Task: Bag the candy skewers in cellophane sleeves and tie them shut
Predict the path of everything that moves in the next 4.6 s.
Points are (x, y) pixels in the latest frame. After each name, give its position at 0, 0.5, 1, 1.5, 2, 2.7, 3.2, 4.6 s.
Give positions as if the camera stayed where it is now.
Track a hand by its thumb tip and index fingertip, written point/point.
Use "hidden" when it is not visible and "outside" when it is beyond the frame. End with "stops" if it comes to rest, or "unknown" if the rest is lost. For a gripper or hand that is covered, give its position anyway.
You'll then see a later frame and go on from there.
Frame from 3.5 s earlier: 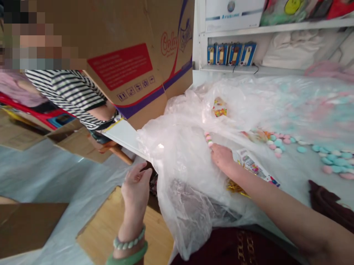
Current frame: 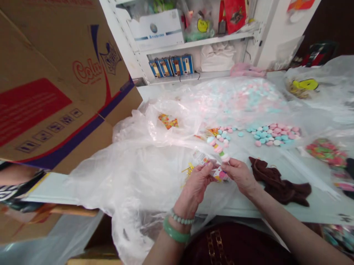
pastel marshmallow skewer: (218, 149) (210, 153) (200, 156) (203, 153) (206, 165) (204, 169) (201, 171) (200, 173)
printed cellophane sleeve: (209, 170) (198, 162) (195, 169) (197, 166) (182, 163) (174, 163) (171, 164) (182, 165)
left hand: (213, 164)/(216, 164) (205, 160)/(205, 164) unknown
right hand: (221, 166)/(222, 168) (210, 174)/(210, 173) (205, 179)/(205, 177) (209, 168)/(208, 170) (220, 179)/(216, 178) (222, 179)/(218, 174) (221, 179)/(217, 176) (214, 182)/(211, 187)

